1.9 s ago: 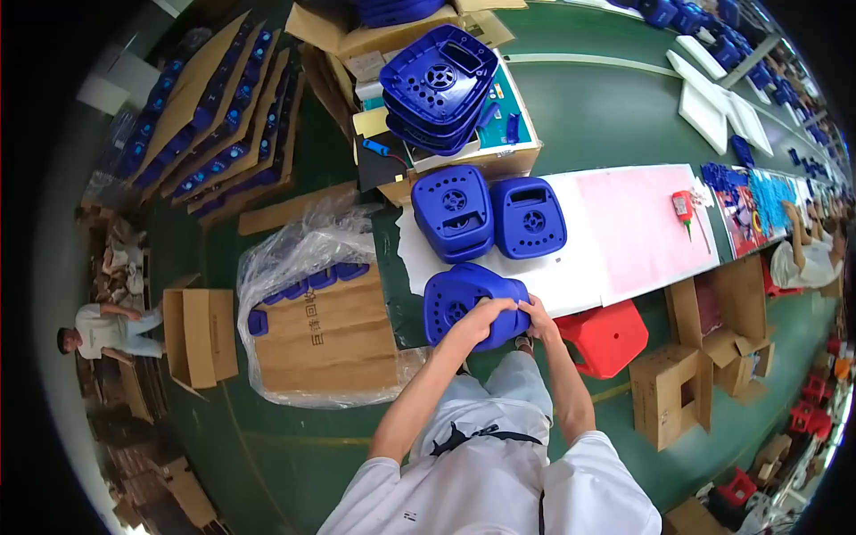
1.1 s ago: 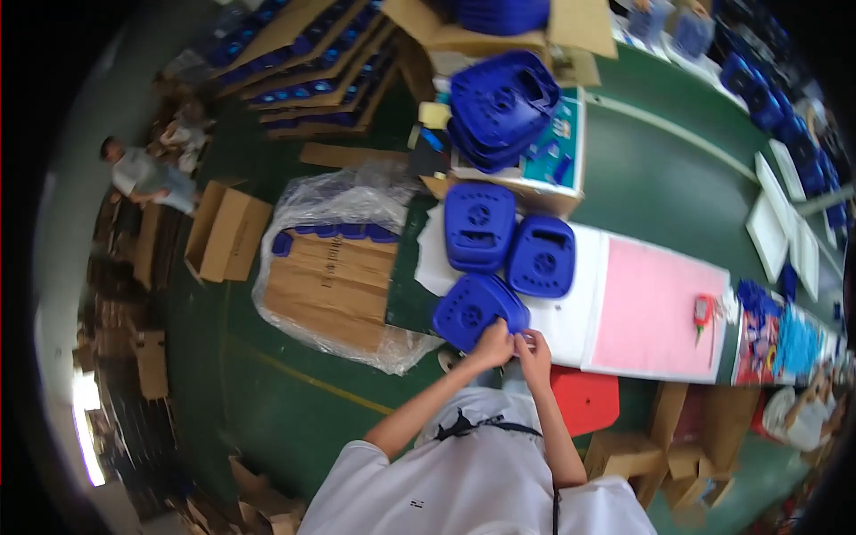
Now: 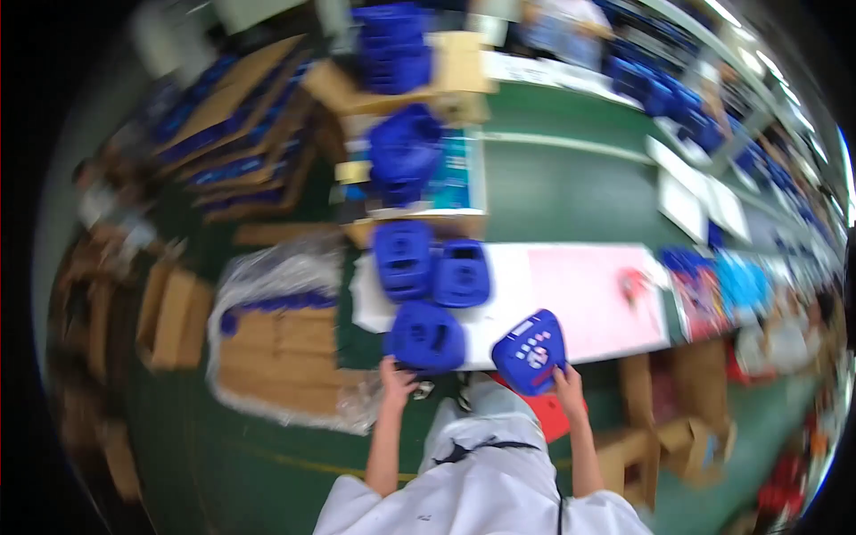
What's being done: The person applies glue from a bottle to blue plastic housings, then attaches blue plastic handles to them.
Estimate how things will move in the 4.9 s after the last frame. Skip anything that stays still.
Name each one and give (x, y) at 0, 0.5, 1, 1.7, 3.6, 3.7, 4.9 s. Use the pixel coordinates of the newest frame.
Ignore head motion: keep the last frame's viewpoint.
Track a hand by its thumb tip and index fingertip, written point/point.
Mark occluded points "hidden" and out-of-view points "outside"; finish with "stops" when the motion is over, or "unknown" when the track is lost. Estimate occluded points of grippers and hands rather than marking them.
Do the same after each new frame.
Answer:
blue plastic housing: (530, 352) (564, 352) (570, 315) (568, 311) (582, 307) stops
red glue bottle with green nozzle: (630, 285) (630, 285) (630, 285) (619, 276) (611, 276) (612, 277) (624, 272)
left hand: (390, 353)/(400, 358) (360, 385)/(374, 386) (524, 349)/(526, 350) (553, 290)/(551, 285) (561, 287)/(567, 276) unknown
right hand: (555, 367)/(550, 362) (586, 363)/(599, 351) (577, 304)/(582, 292) (611, 278)/(625, 275) (609, 278)/(610, 264) (608, 279)/(609, 264) (621, 275)/(624, 260)

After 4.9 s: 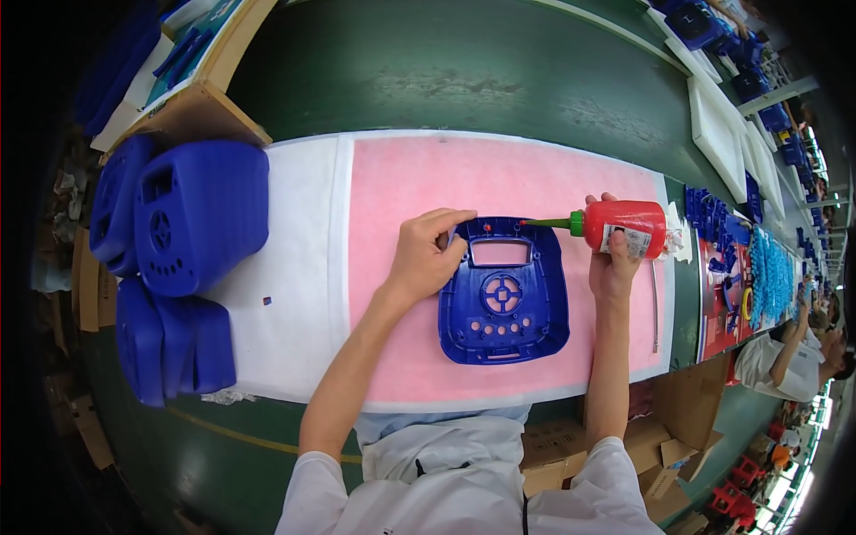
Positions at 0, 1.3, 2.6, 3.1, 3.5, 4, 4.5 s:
red glue bottle with green nozzle: (619, 227) (617, 231) (631, 263) stops
blue plastic handle: hidden hidden (701, 302) (686, 281) (514, 234) (511, 238) (495, 226)
left hand: (457, 238)/(472, 216) (450, 236)/(467, 212) (438, 230)/(457, 209) (441, 233)/(459, 212) (457, 235)/(470, 211) (513, 281)/(510, 224) (476, 237)/(481, 214)
right hand: (613, 232)/(623, 198) (601, 244)/(617, 203) (701, 310)/(704, 299) (675, 289)/(690, 269) (509, 245)/(515, 223) (509, 232)/(519, 222) (520, 234)/(514, 215)

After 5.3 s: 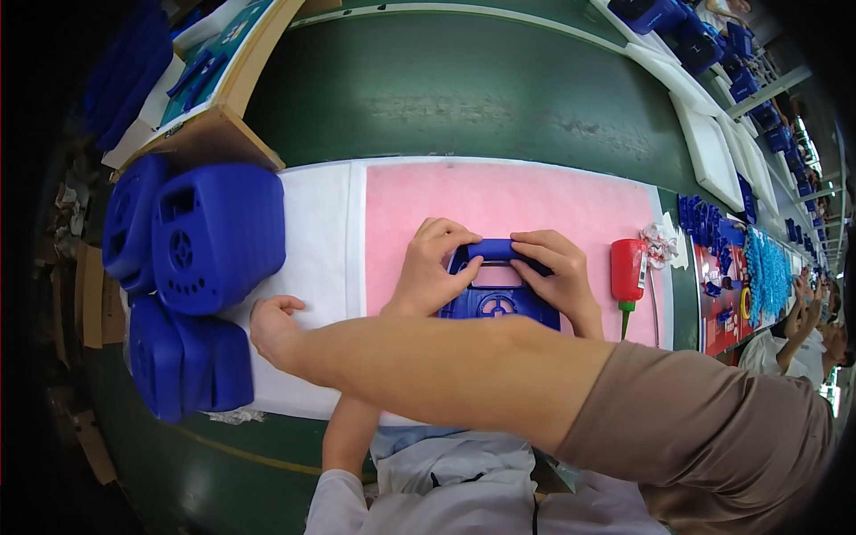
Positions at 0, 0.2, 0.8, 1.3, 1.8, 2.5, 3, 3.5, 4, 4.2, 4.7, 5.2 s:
blue plastic housing: (499, 297) (499, 293) (489, 289) (498, 312) (499, 311) (499, 311) (491, 252) (528, 96) stops
blue plastic housing: (155, 358) (155, 358) (155, 358) (155, 358) (155, 358) (155, 358) (155, 358) (157, 355) (125, 462) (302, 416) (492, 300) (499, 298)
red glue bottle with green nozzle: (627, 273) (627, 273) (627, 273) (627, 273) (627, 273) (627, 273) (627, 273) (627, 273) (622, 266) (609, 254) (622, 226) (583, 236)
blue plastic handle: (496, 249) (496, 250) (489, 249) (494, 250) (498, 250) (501, 252) (506, 198) (562, 125) stops
left hand: (474, 260)/(476, 240) (477, 262)/(477, 242) (479, 259)/(476, 238) (480, 262)/(477, 241) (482, 264)/(482, 240) (461, 235)/(464, 216) (301, 305)/(312, 299) (186, 390)/(157, 367) (156, 513)/(123, 507) (184, 459)/(154, 420) (455, 245)/(468, 211) (454, 254)/(465, 228)
right hand: (518, 262)/(515, 244) (519, 262)/(514, 247) (517, 258)/(517, 243) (519, 260)/(518, 246) (524, 260)/(523, 245) (519, 270)/(544, 212) (518, 214)/(520, 192) (576, 181)/(581, 186) (630, 261)/(647, 267) (598, 264)/(621, 268) (625, 232)/(597, 206) (568, 240)/(575, 210)

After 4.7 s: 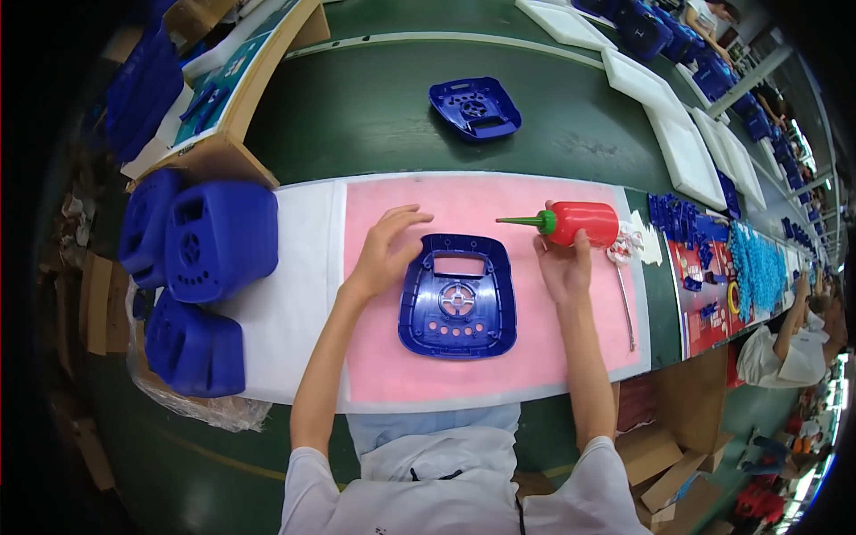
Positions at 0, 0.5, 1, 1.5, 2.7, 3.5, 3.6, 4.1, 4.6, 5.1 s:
red glue bottle with green nozzle: (579, 223) (537, 232) (532, 233) (529, 233) (585, 226) (553, 232) (553, 232) (548, 239) (536, 242) (607, 228)
right hand: (581, 227)/(558, 208) (526, 239)/(535, 212) (518, 237)/(532, 211) (514, 240)/(528, 211) (609, 235)/(580, 207) (538, 238)/(558, 210) (538, 238)/(558, 210) (526, 247)/(545, 215) (512, 257)/(532, 219) (636, 241)/(606, 211)

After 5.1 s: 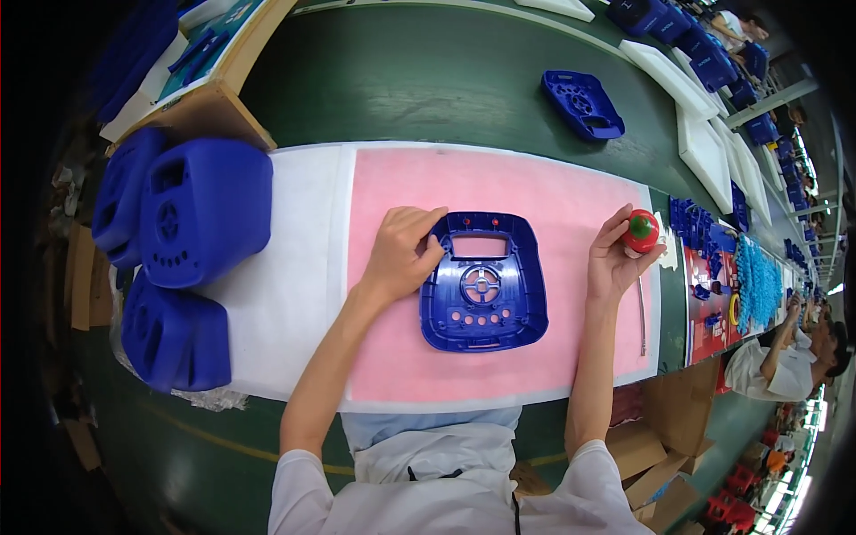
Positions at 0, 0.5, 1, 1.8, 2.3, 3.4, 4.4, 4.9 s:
red glue bottle with green nozzle: (641, 231) (590, 255) (614, 264) stops
blue plastic handle: hidden hidden hidden (531, 222) (494, 220) (511, 245) (476, 219) (476, 220)
left hand: (435, 239)/(445, 213) (427, 240)/(440, 213) (418, 238)/(431, 210) (480, 248)/(485, 208) (456, 224)/(466, 198) (475, 248)/(490, 240) (459, 231)/(464, 211) (457, 234)/(460, 215)
right hand: (665, 247)/(636, 211) (580, 249)/(601, 272) (696, 293)/(697, 277) (515, 215)/(532, 202) (504, 257)/(496, 218) (495, 264)/(494, 225) (497, 237)/(489, 215) (499, 238)/(488, 217)

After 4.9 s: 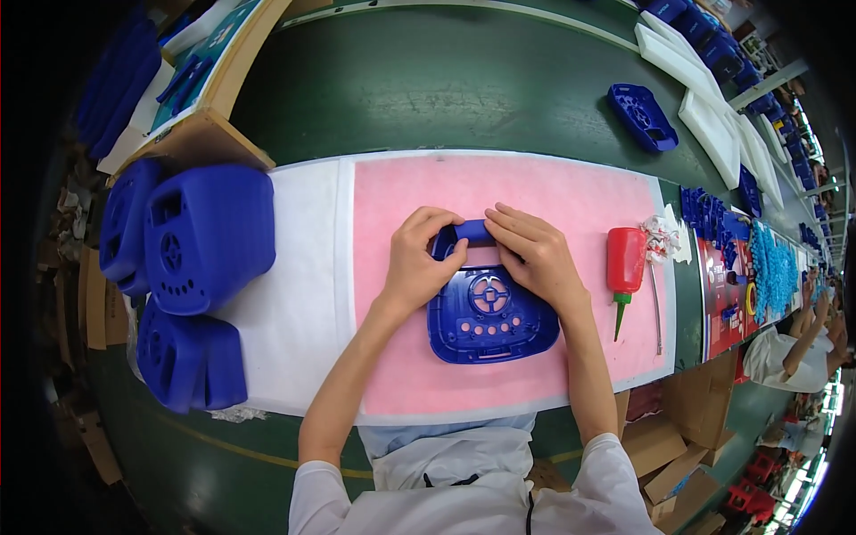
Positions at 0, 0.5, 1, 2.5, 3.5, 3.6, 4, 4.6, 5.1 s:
blue plastic housing: (491, 296) (491, 295) (488, 290) (626, 133) stops
blue plastic housing: (167, 354) (167, 354) (167, 354) (167, 354) (167, 354) (167, 354) (169, 360) (238, 497) (486, 265)
red glue bottle with green nozzle: (625, 262) (625, 262) (625, 262) (625, 262) (625, 262) (625, 262) (622, 250) (586, 231) (572, 208)
blue plastic handle: (476, 230) (476, 229) hidden (641, 141) stops
left hand: (461, 242)/(462, 223) (462, 241)/(461, 223) (427, 215)/(436, 205) (403, 207)/(414, 210) (259, 336)/(269, 338) (197, 385)/(202, 382) (189, 397)/(167, 375) (155, 508)/(143, 477) (450, 220)/(450, 191)
right hand: (504, 243)/(491, 222) (505, 245)/(489, 219) (471, 274)/(469, 224) (702, 291)/(549, 304) unknown

